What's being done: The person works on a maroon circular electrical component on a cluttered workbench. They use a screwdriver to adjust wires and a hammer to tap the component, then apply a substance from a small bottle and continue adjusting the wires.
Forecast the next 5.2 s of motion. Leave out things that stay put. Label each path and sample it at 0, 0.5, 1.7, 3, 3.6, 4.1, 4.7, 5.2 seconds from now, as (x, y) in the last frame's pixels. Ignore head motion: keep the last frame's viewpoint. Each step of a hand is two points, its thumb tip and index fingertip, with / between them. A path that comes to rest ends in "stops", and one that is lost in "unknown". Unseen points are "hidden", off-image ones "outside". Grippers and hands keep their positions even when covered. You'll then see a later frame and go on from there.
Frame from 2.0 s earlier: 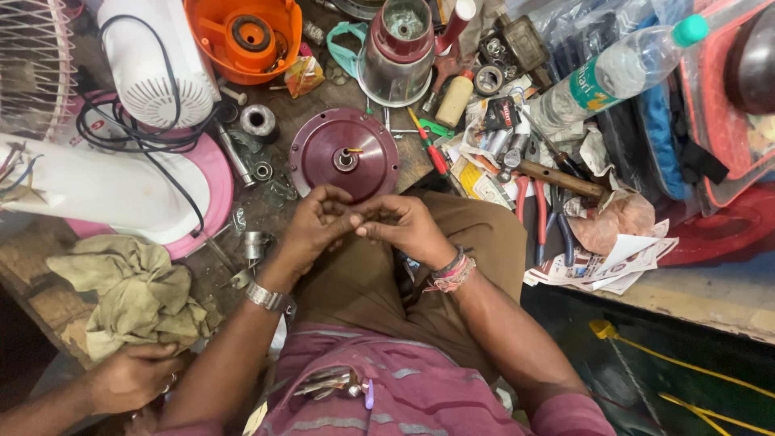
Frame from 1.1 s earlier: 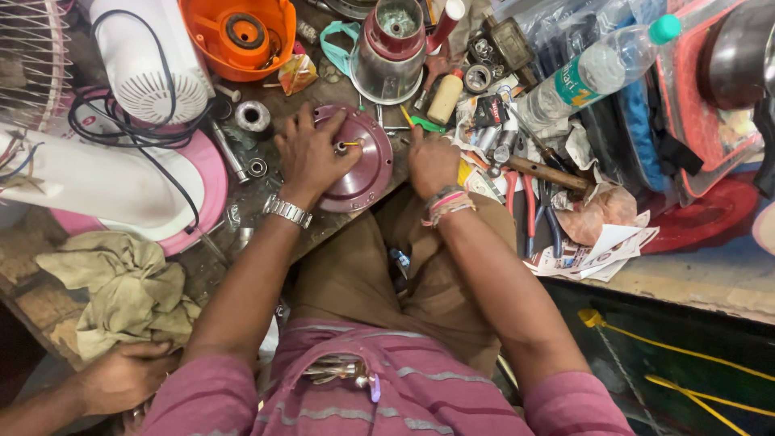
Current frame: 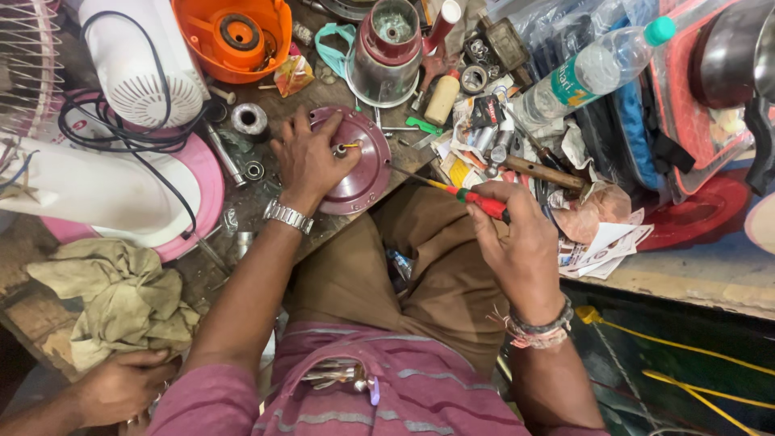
red-handled screwdriver: (460, 194) (423, 173) (417, 101) (485, 99) stops
right hand: (471, 204)/(487, 190) (438, 198)/(433, 167) (412, 102)/(425, 63) (440, 125)/(438, 105) (394, 157)/(389, 147) (387, 169)/(382, 161) stops

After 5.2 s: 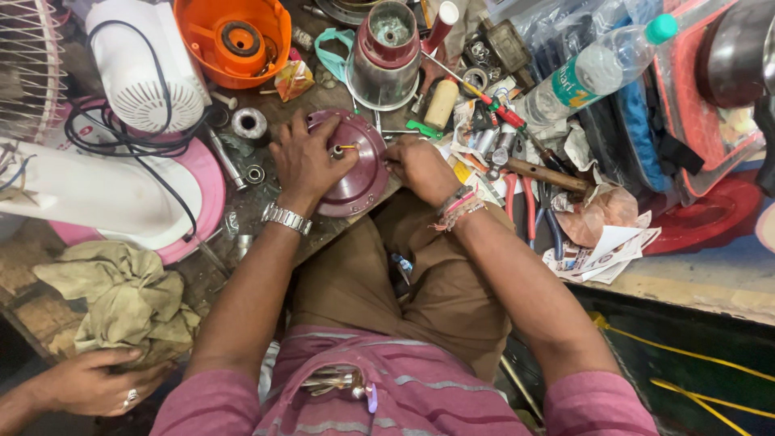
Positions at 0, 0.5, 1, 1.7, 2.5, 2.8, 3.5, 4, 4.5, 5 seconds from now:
wooden-handled hammer: (541, 173) (541, 173) (541, 173) (541, 173) (539, 167) (453, 198) (444, 188) (541, 173) stops
left hand: (356, 157)/(336, 117) (358, 154)/(338, 113) (358, 154)/(338, 113) (358, 154)/(338, 114) (362, 150)/(344, 112) (360, 160)/(351, 119) (360, 159)/(351, 115) (358, 157)/(341, 118) stops
right hand: (390, 169)/(382, 156) (385, 164)/(393, 160) (390, 164)/(395, 160) (389, 165)/(393, 157) (512, 165)/(523, 152) (458, 210)/(443, 191) (455, 198)/(441, 176) (424, 166)/(417, 151) (381, 172)/(392, 160) (381, 171)/(389, 160)

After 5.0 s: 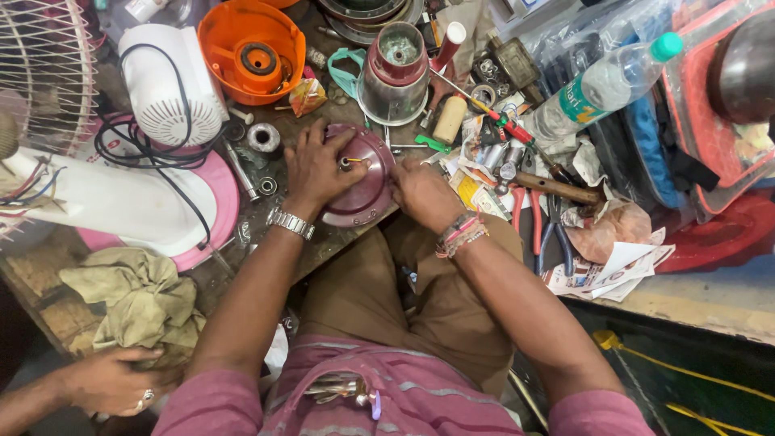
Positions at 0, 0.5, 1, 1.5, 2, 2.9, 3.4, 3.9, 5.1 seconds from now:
left hand: (366, 172)/(350, 130) (365, 174)/(352, 133) (275, 186)/(255, 149) (271, 201)/(268, 201) (307, 144)/(302, 136) (309, 141)/(302, 137) (308, 143)/(309, 132) (308, 142)/(308, 112) (283, 156)/(275, 129)

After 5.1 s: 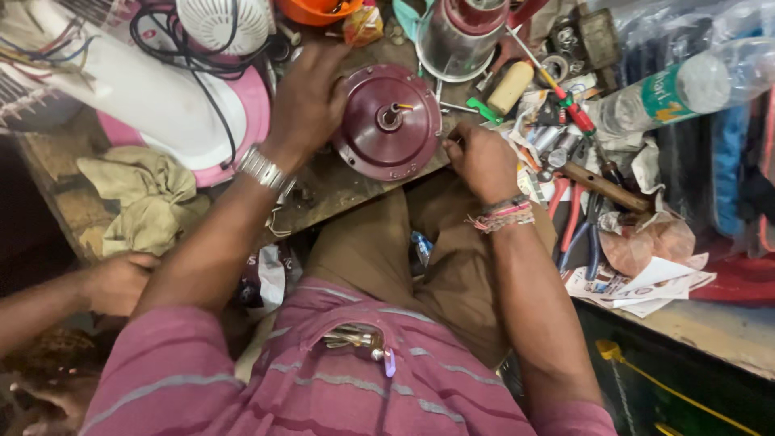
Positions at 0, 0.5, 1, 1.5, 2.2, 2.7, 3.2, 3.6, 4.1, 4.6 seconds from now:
left hand: (342, 86)/(342, 53) (274, 191)/(287, 179) (287, 174)/(284, 175) (292, 176)/(292, 172) (354, 167)/(348, 157) (336, 118)/(325, 76) (383, 140)/(365, 67) (403, 129)/(398, 88) (406, 131)/(402, 87) (409, 128)/(404, 84)
right hand: (445, 145)/(455, 139) (443, 145)/(453, 141) (444, 145)/(455, 143) (443, 147)/(455, 142) (445, 147)/(454, 142) (431, 159)/(441, 147) (447, 135)/(444, 117) (437, 119)/(437, 96) (434, 109)/(439, 102) (430, 107)/(439, 104)

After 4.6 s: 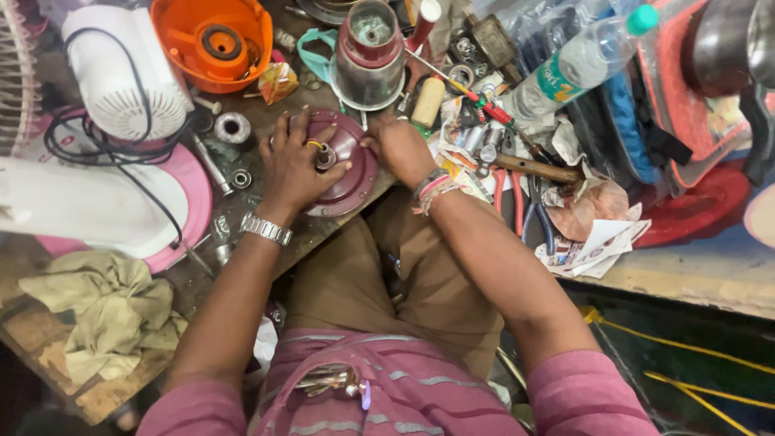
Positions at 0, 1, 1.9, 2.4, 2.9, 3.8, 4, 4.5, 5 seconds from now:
maroon round motor housing: (328, 162) (326, 167) (328, 167) (349, 166) (345, 164) (335, 162) (334, 161) (330, 176) (322, 187)
black-handled screwdriver: (540, 153) (540, 153) (540, 153) (540, 153) (553, 158) (472, 135) (467, 120) (428, 118) (428, 125)
left hand: (349, 170)/(333, 131) (349, 177)/(336, 137) (351, 176)/(339, 136) (365, 173)/(350, 134) (362, 174)/(349, 135) (355, 169)/(342, 130) (356, 169)/(342, 130) (356, 179)/(339, 141) (316, 223)/(238, 179)
right hand: (364, 145)/(372, 139) (367, 152)/(370, 141) (371, 152)/(375, 143) (376, 147)/(392, 137) (550, 153)/(549, 154) (456, 149)/(468, 122) (456, 126)/(470, 95) (413, 126)/(445, 69) (411, 138)/(441, 81)

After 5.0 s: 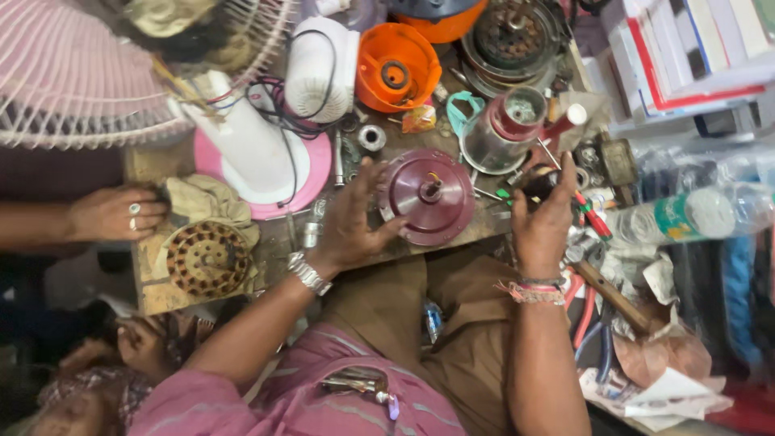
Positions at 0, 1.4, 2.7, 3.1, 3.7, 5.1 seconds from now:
black-handled screwdriver: (541, 185) (535, 186) (539, 150) (555, 153) (564, 192) (544, 196)
left hand: (404, 223)/(367, 159) (449, 197)/(447, 151) (447, 195)/(442, 150) (460, 200)/(449, 159) (282, 232)/(265, 220) (246, 232)/(181, 200)
right hand: (515, 192)/(570, 155) (510, 171)/(577, 158) (516, 151)/(556, 117) (519, 160)/(549, 122) (539, 196)/(571, 163) (525, 198)/(559, 166)

